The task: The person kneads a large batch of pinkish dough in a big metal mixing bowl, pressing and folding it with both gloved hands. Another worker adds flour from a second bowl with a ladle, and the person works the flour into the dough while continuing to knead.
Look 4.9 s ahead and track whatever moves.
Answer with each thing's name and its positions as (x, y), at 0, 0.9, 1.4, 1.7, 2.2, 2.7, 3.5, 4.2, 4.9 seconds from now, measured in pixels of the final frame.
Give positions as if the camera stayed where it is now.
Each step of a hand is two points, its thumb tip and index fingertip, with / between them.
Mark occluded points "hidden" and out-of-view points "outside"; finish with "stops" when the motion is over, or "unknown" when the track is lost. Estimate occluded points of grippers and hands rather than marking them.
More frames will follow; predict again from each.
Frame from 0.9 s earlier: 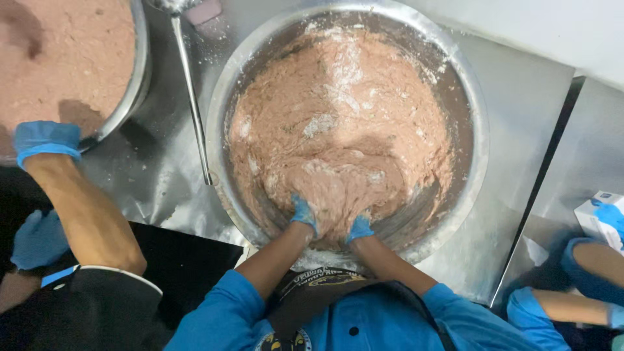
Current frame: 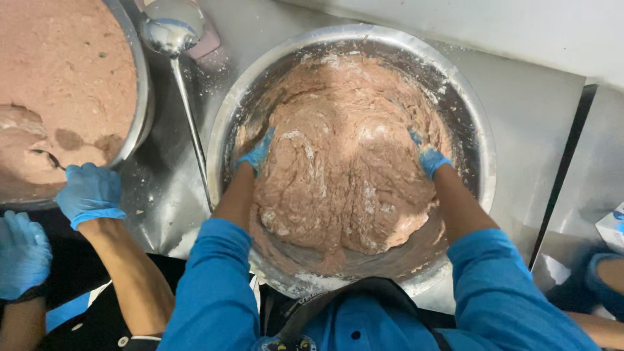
large batch of pinkish dough: (343, 164) (345, 160) (344, 155) (343, 157) (343, 150) (344, 162) (345, 166) (345, 164) (345, 159)
left hand: (280, 125)/(286, 139) (292, 159)/(298, 171) (314, 203)/(302, 184) (293, 195)/(282, 205) (337, 211)/(329, 201) (324, 179)/(315, 170) (287, 119)/(300, 122) (290, 131)/(272, 130) (316, 208)/(306, 196)
right hand: (403, 160)/(401, 146) (387, 189)/(381, 175) (372, 189)/(377, 183) (395, 211)/(406, 208) (344, 217)/(347, 204) (375, 180)/(377, 174) (380, 161)/(381, 153) (401, 152)/(417, 147) (348, 205)/(358, 187)

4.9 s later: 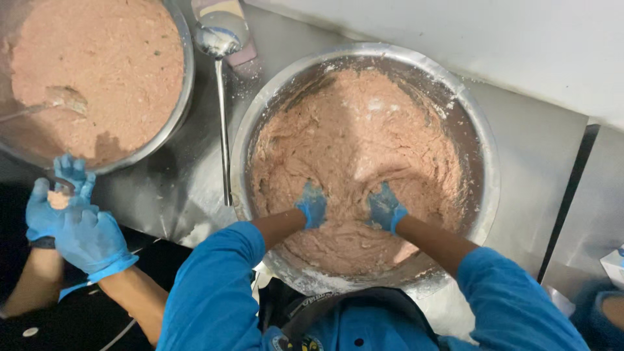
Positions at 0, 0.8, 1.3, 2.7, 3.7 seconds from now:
left hand: (324, 216)/(316, 205) (357, 204)/(344, 201) (337, 202)/(330, 197) (327, 179)/(314, 156) (312, 206)/(300, 188)
right hand: (356, 215)/(367, 200) (362, 207)/(358, 191) (399, 205)/(393, 205) (393, 178)/(396, 175) (403, 202)/(408, 194)

